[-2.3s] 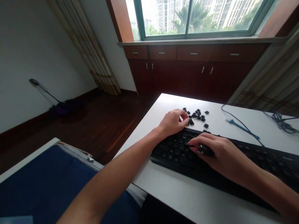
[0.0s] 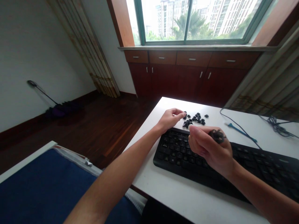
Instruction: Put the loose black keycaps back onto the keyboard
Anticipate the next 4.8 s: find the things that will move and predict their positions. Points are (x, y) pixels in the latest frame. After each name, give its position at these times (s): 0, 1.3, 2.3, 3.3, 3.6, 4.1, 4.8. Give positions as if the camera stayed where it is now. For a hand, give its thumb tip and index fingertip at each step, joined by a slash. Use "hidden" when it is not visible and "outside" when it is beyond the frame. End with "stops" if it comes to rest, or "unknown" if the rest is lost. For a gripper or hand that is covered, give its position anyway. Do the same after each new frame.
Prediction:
black handheld multi-tool: (216, 136) (203, 126) (222, 125) (220, 126) (219, 124) (215, 124) (179, 154)
wide black keycap: hidden (197, 125) (204, 118) (204, 117) (204, 117) (199, 118) (164, 146)
left hand: (187, 113)/(184, 115) (189, 124)/(188, 123) (203, 122)/(199, 116) (202, 120)/(200, 116) (201, 117)/(200, 116) (194, 113)/(195, 117) (179, 113)/(179, 113)
right hand: (191, 128)/(204, 153) (199, 127)/(196, 124) (207, 118)/(200, 118) (205, 116)/(204, 117) (206, 118)/(202, 121) (202, 123)/(200, 118) (176, 151)/(167, 148)

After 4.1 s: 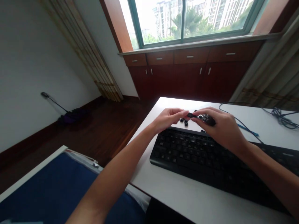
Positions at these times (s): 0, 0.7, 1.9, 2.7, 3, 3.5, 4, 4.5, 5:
black handheld multi-tool: (208, 121) (175, 152) (171, 151) (171, 147) (173, 154) (174, 148) (173, 151) (172, 140) (169, 121)
wide black keycap: (191, 115) (161, 145) (155, 144) (155, 143) (158, 144) (158, 143) (159, 145) (146, 146) (146, 146)
left hand: (187, 111)/(190, 114) (175, 112)/(176, 112) (175, 112)/(176, 112) (172, 108)/(172, 108) (173, 108)/(173, 108) (173, 109)/(174, 109) (173, 109)/(174, 109) (171, 107)/(171, 107) (165, 111)/(167, 102)
right hand: (195, 121)/(193, 115) (172, 149)/(162, 146) (164, 148)/(163, 146) (163, 145)/(159, 143) (171, 151)/(161, 147) (168, 147)/(162, 141) (172, 149)/(161, 145) (152, 115)/(167, 136) (150, 115)/(167, 134)

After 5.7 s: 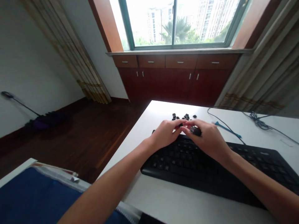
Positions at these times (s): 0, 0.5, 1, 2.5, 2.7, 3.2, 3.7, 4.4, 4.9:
black handheld multi-tool: (196, 131) (207, 125) (204, 127) (210, 138) (209, 139) (206, 139) (201, 156) (205, 157) (205, 158)
small black keycap: (181, 126) (189, 123) (188, 126) (189, 136) (189, 138) (188, 137) (186, 150) (187, 150) (188, 152)
left hand: (184, 127)/(191, 122) (190, 129)/(193, 121) (189, 130)/(194, 120) (189, 141)/(189, 128) (188, 143)/(190, 130) (187, 141)/(189, 129) (181, 124)/(178, 120) stops
right hand: (185, 129)/(185, 126) (193, 125)/(192, 130) (191, 126)/(190, 127) (197, 142)/(187, 132) (197, 143)/(187, 135) (198, 141)/(188, 137) (197, 155)/(188, 154) (199, 156)/(189, 155) (201, 157)/(190, 156)

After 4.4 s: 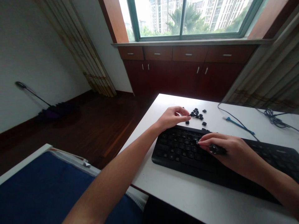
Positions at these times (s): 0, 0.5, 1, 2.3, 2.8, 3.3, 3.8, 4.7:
black handheld multi-tool: (217, 150) (218, 152) (217, 150) (233, 97) (205, 117) (204, 114) (221, 114) (215, 114)
small black keycap: hidden hidden hidden hidden (194, 113) (194, 112) (208, 103) (195, 114)
left hand: (193, 118)/(189, 116) (192, 117)/(189, 116) (192, 118)/(190, 117) (184, 109)/(183, 106) (183, 119)/(187, 117) (189, 120)/(189, 116) stops
right hand: (210, 149)/(200, 148) (213, 150)/(201, 148) (212, 149)/(202, 148) (215, 88)/(219, 104) (199, 116)/(196, 112) (196, 114)/(196, 113) (213, 103)/(205, 100) (198, 116)/(194, 114)

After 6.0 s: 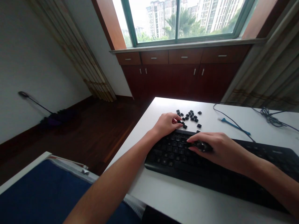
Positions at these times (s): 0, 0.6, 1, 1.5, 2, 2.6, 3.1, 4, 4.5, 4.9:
black handheld multi-tool: (204, 147) (203, 155) (202, 158) (202, 155) (213, 143) (218, 121) (208, 119) (223, 120) (226, 120) (226, 119)
small black keycap: hidden hidden hidden hidden hidden hidden (198, 120) (203, 113) (209, 110) (206, 111)
right hand: (194, 149)/(186, 144) (198, 151)/(186, 149) (198, 152)/(186, 150) (197, 151)/(186, 150) (192, 139)/(200, 149) (191, 114)/(208, 138) (198, 121)/(202, 122) (206, 113)/(200, 112) (211, 109)/(208, 109) (209, 111)/(203, 110)

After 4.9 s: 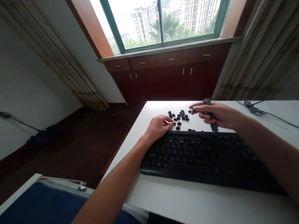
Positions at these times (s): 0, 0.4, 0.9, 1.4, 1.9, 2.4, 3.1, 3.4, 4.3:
black handheld multi-tool: (211, 115) (219, 127) (238, 171) (246, 168) (242, 174) (241, 178) hidden hidden (197, 124)
small black keycap: (192, 110) (197, 125) (210, 160) (213, 159) (212, 162) (211, 163) hidden hidden hidden
small black keycap: (174, 124) hidden hidden hidden hidden hidden hidden (174, 124) (181, 119)
left hand: (175, 125)/(173, 123) (177, 124)/(174, 123) (176, 124)/(175, 124) (177, 125)/(175, 124) (177, 125)/(175, 124) (176, 125)/(175, 124) (176, 125)/(175, 123) (174, 125)/(174, 123) (178, 117)/(180, 115)
right hand: (195, 110)/(191, 109) (202, 133)/(199, 128) (223, 168)/(211, 163) (224, 165)/(214, 160) (226, 168)/(215, 166) (230, 170)/(216, 169) (247, 142)/(269, 165) unknown

